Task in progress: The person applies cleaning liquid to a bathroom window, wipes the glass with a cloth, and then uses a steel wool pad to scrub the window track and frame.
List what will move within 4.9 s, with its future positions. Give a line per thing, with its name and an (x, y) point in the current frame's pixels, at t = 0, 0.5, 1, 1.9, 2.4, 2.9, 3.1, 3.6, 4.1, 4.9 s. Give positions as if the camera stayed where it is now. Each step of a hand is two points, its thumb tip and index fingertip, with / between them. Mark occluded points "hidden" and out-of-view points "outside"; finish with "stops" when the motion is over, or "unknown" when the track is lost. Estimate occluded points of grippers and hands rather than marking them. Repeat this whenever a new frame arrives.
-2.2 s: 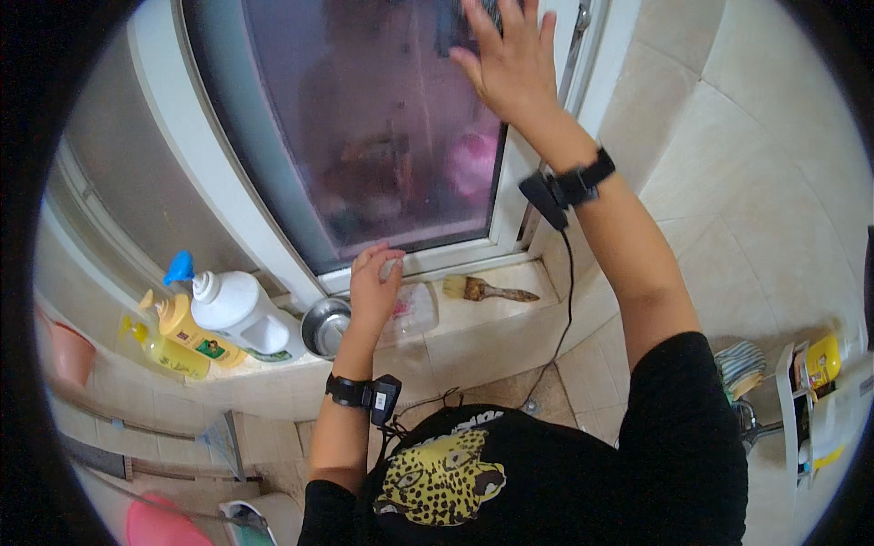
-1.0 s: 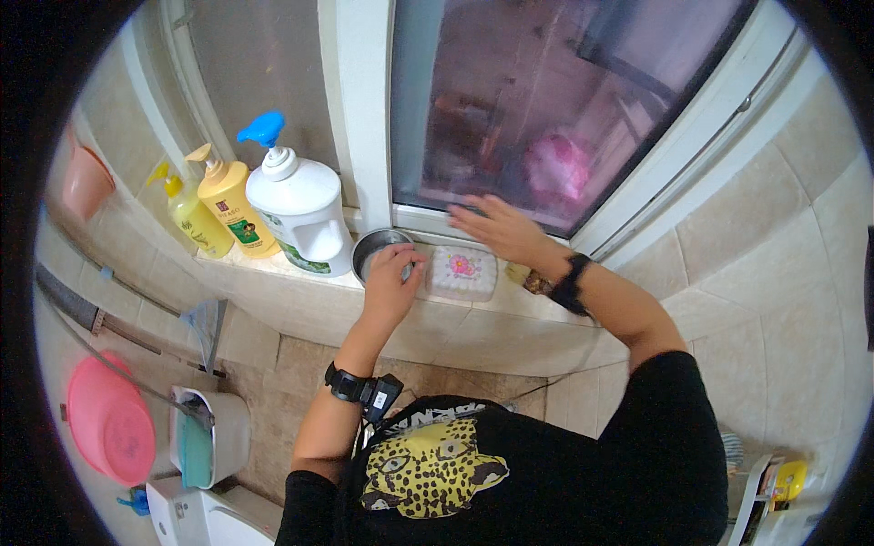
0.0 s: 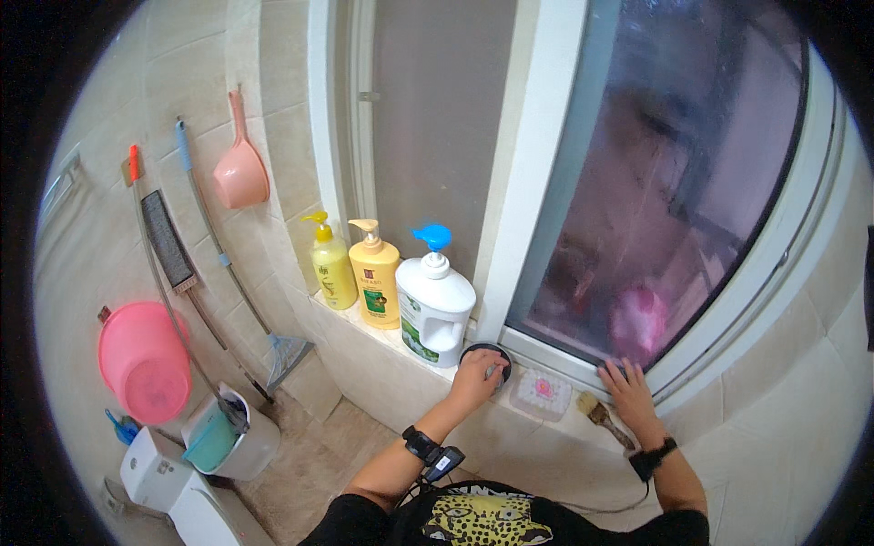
grey steel wool pad: (609, 369) (607, 397) (582, 400) (574, 407) stops
large white bottle with blue pump: (434, 307) (434, 307) (434, 307) (434, 307) (437, 308) (332, 357) (315, 411) (304, 445) (280, 484) (293, 503)
orange-yellow pump bottle with green label: (377, 281) (377, 281) (377, 281) (377, 281) (377, 281) (377, 281) (377, 281) (377, 281) (323, 294) (318, 494)
left hand: (502, 369)/(505, 364) (493, 359)/(496, 352) (471, 365)/(471, 358) (442, 390)/(439, 386) (363, 410)/(363, 404) (306, 388)/(293, 365) (312, 396)/(300, 374) (282, 426)/(281, 433) (265, 480)/(269, 482) (286, 516)/(289, 516)
right hand: (615, 392)/(604, 369) (609, 411)/(616, 387) (578, 416)/(588, 398) (524, 373)/(530, 362) (445, 235)/(458, 229) (342, 315)/(348, 298) (306, 383)/(311, 366) (346, 239)/(353, 207) (295, 266)/(296, 255) (310, 501)/(313, 498)

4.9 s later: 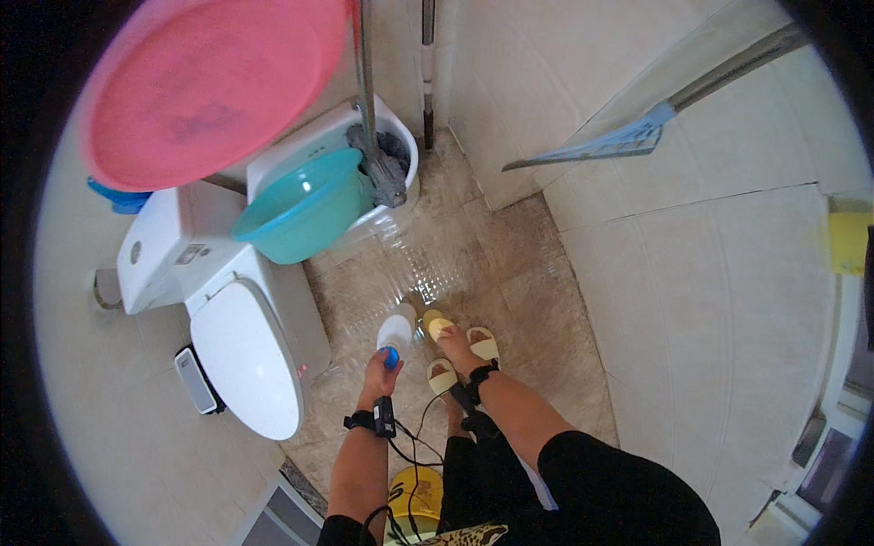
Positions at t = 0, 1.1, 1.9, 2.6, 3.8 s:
lemon-yellow pump bottle: (847, 242) (846, 224) (483, 304) (473, 311) hidden
white soap box with pink flower: (789, 471) (789, 471) (789, 471) (789, 471) (781, 452)
left hand: (380, 357)/(381, 353) (610, 301)/(606, 283) (422, 378)/(426, 371) (428, 397)/(429, 390) (759, 449)/(756, 435)

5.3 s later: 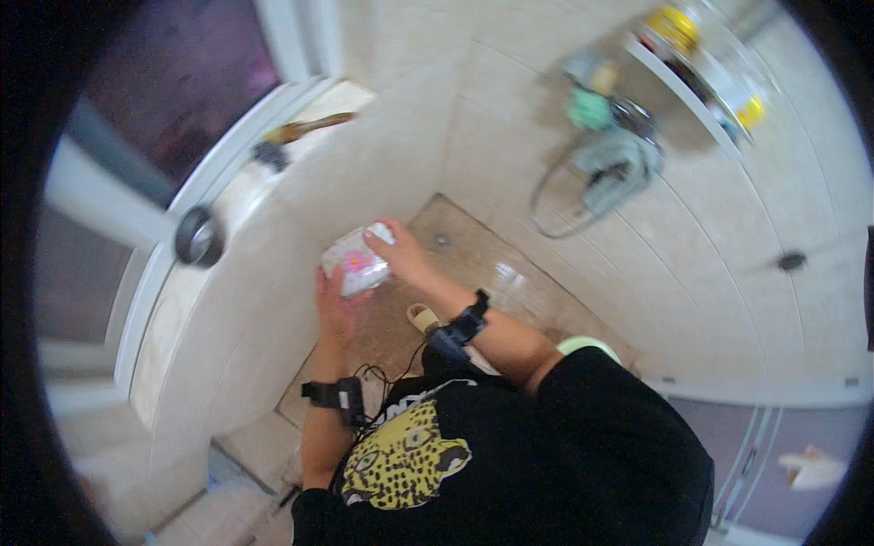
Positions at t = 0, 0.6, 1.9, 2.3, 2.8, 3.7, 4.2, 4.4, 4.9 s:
white soap box with pink flower: (359, 259) (533, 232) (547, 243) (550, 244) (554, 245) (535, 240) (543, 254) (540, 243) (555, 244)
left hand: (344, 266)/(339, 254) (527, 218)/(510, 206) (548, 232)/(543, 233) (539, 236)/(541, 238) (543, 231)/(545, 236) (535, 235)/(528, 234) (540, 241)/(535, 244) (525, 242)/(532, 229) (544, 237)/(547, 231)
right hand: (371, 237)/(385, 217) (553, 220)/(549, 219) (570, 222)/(572, 207) (542, 245)/(548, 233) (561, 236)/(569, 230) (545, 252)/(546, 249) (538, 256)/(536, 253) (556, 238)/(542, 239) (555, 246)/(556, 240)

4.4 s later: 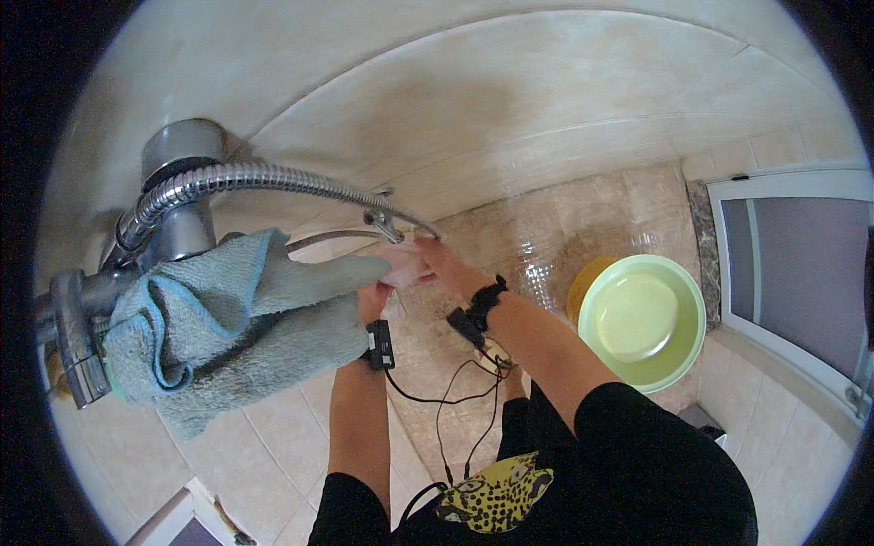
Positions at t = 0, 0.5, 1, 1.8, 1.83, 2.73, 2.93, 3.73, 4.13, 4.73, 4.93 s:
white soap box with pink flower: (404, 265) (414, 254) (375, 279) (408, 328) (405, 329) (386, 359) (356, 398) outside outside outside outside
small chrome tap handle: (376, 217) (376, 217) (376, 217) (353, 258) (348, 258) hidden hidden hidden hidden hidden hidden
left hand: (393, 283)/(381, 260) (393, 273)/(391, 250) (355, 285)/(358, 274) (389, 333)/(390, 320) (385, 337)/(388, 324) (335, 431)/(321, 417) (358, 454)/(340, 443) outside/(395, 542) outside outside outside
right hand: (407, 244)/(401, 255) (415, 262)/(413, 240) (375, 263)/(387, 238) (365, 279)/(370, 253) (366, 279)/(372, 259) (402, 339)/(368, 337) (379, 384)/(343, 390) (375, 536)/outside outside outside outside

